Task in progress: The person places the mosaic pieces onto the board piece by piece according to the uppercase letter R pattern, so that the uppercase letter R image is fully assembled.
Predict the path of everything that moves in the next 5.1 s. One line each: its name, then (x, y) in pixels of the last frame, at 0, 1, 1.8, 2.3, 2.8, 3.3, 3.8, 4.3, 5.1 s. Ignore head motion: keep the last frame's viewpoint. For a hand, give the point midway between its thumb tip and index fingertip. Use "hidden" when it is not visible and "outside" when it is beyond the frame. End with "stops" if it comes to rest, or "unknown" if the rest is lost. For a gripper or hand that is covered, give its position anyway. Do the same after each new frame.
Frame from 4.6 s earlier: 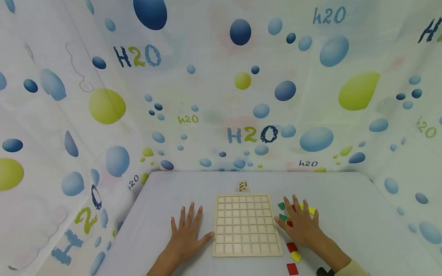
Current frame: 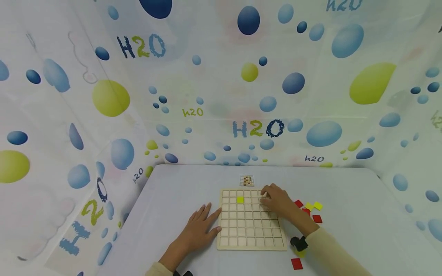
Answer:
red square tile: (299, 203) (291, 191) (262, 189) (247, 198) stops
yellow square tile: (298, 211) (298, 211) (298, 211) (298, 211) (298, 211) (298, 210) (299, 209) (293, 196) (273, 193)
right hand: (256, 197) (284, 193) (256, 190) (241, 200) (241, 201) (260, 201) (293, 211) (288, 198) (267, 192)

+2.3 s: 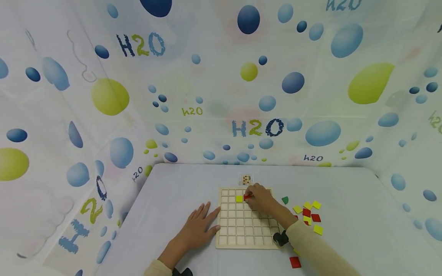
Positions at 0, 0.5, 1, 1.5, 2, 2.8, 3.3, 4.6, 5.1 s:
yellow square tile: (298, 209) (298, 209) (298, 209) (297, 208) (292, 195) (272, 192) (256, 198) stops
right hand: (241, 199) (240, 200) (259, 200) (292, 210) (287, 197) (266, 192) (251, 198) (279, 198) (276, 196)

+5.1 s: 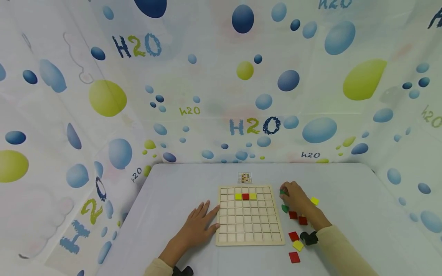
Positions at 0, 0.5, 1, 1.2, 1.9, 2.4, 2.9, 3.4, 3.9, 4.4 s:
green quarter-circle tile: (282, 192) (265, 192) (261, 195) stops
red square tile: (294, 215) (294, 215) (294, 215) (294, 215) (294, 215) (292, 211) (288, 204) (283, 193) (254, 194) (240, 202)
right hand: (275, 193) (258, 193) (253, 198) (253, 198) (282, 202) (287, 212) (282, 206) (276, 195) (247, 196) (234, 204)

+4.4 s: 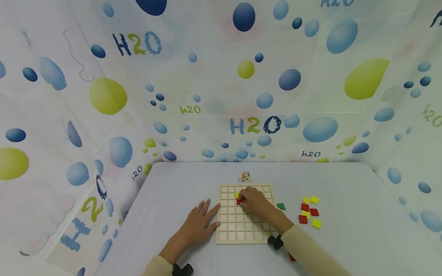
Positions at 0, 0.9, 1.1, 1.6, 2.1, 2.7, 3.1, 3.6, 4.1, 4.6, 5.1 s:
red square tile: (305, 207) (305, 207) (305, 207) (305, 207) (299, 202) (295, 199) (289, 195) (270, 197) (263, 200) stops
yellow square tile: (307, 200) (307, 200) (307, 200) (307, 200) (307, 200) (307, 200) (307, 200) (307, 200) (307, 200) (307, 200) (303, 191)
right hand: (234, 203) (236, 202) (246, 201) (290, 204) (294, 204) (288, 201) (283, 196) (263, 198) (256, 202) (259, 199) (295, 194)

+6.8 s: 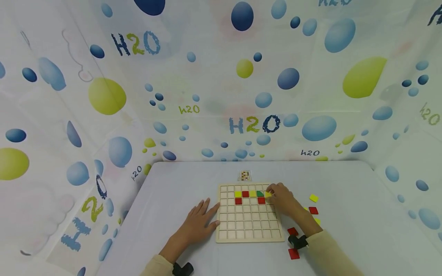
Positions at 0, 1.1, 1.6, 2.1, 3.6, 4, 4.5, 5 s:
yellow square tile: (268, 195) (238, 208) stops
red square tile: (314, 210) (314, 210) (314, 210) (314, 210) (274, 195) (253, 203) (246, 207) (247, 208)
right hand: (261, 196) (233, 211) (233, 211) (269, 205) (267, 196) (246, 204) (240, 209) (241, 210)

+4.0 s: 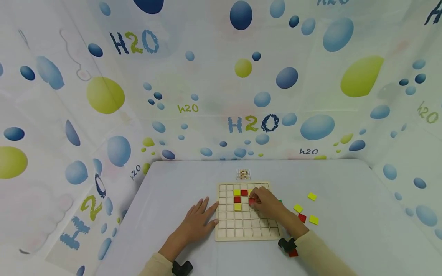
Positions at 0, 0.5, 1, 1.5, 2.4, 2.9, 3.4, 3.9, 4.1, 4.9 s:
yellow square tile: (298, 209) (298, 209) (298, 209) (296, 205) (293, 199) (274, 195) (254, 205) stops
right hand: (245, 202) (239, 208) (240, 209) (280, 202) (286, 201) (267, 196) (248, 207) (247, 208) (252, 205) (273, 202)

